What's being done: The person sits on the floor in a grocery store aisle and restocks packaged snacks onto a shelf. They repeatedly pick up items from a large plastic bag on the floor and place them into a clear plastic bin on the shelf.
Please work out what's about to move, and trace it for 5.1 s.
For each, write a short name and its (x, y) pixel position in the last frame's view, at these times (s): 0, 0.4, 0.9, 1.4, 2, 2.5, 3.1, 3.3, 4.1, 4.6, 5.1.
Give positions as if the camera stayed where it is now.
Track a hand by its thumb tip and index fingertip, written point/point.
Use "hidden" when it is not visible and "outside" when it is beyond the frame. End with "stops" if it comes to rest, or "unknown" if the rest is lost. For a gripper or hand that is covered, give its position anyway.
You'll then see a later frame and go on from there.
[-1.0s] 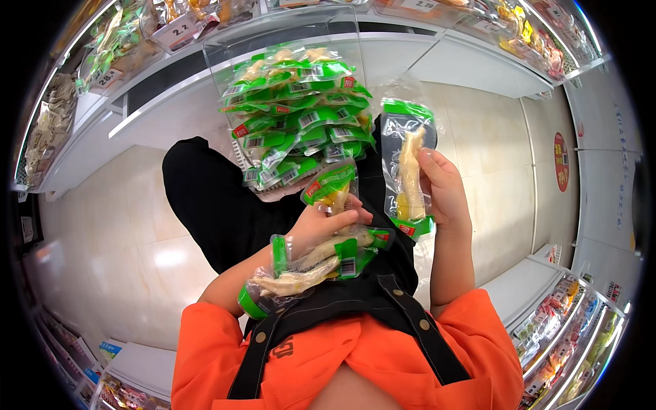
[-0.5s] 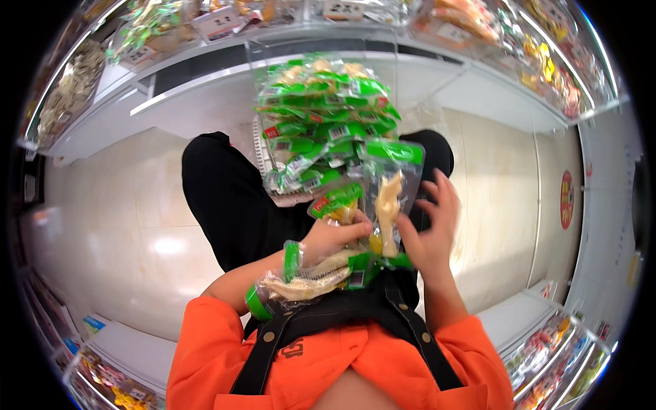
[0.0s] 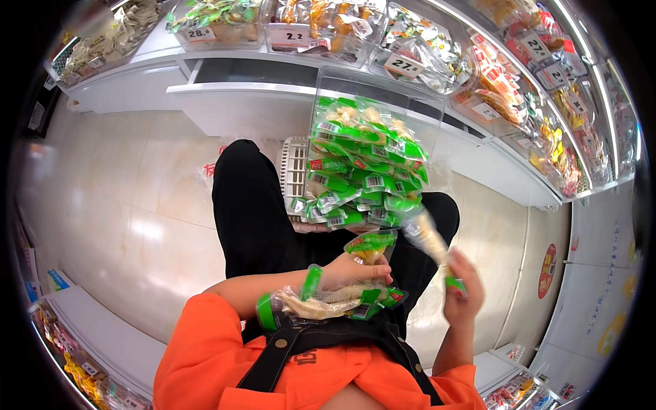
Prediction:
green-edged chicken foot packet: (428, 238) (348, 102) (335, 105) stops
green-edged chicken foot packet: (313, 306) (308, 304) (308, 302) (319, 301) (435, 244) (399, 255) (434, 114) (411, 116) (415, 128) (415, 128) hidden
green-edged chicken foot packet: (351, 292) (350, 289) (350, 285) (348, 282) (345, 279) (347, 285) (351, 280) (348, 278) (349, 270) (446, 123) (384, 111)
green-edged chicken foot packet: (371, 256) (370, 253) (369, 246) (370, 245) (357, 248) (364, 277) (365, 250) (359, 245) (354, 240) (345, 247) (342, 241)
left hand: (388, 269)/(387, 270) (389, 268)/(388, 268) (387, 259)/(386, 260) (360, 264)/(371, 262) (362, 247)/(373, 256) (374, 253)/(382, 252) (368, 248)/(378, 250) (362, 245)/(375, 246) (352, 216)/(368, 223) (343, 219)/(358, 224) (343, 225)/(358, 220)
right hand: (445, 278)/(449, 261) (355, 107)/(359, 97) (330, 120)/(341, 90) (349, 306)/(339, 275) (437, 254)/(407, 237) (449, 264)/(412, 259) (447, 148)/(440, 125) (420, 133)/(409, 119) (394, 266)/(398, 260) (476, 157)/(483, 167) (393, 127)/(399, 123)

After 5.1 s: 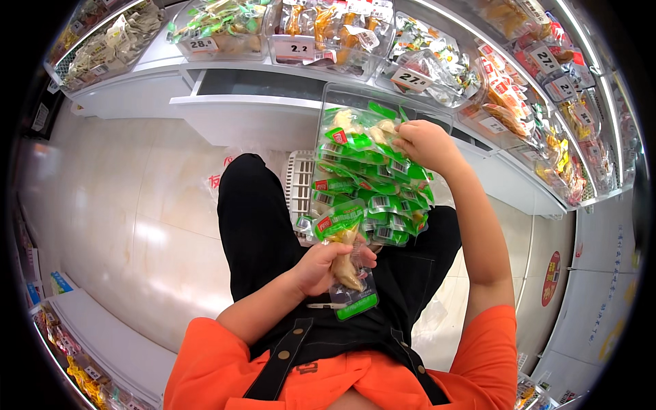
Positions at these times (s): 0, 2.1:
left hand: (347, 246)/(362, 239) (313, 218)/(320, 204)
right hand: (399, 144)/(405, 139) (447, 316)/(441, 317)

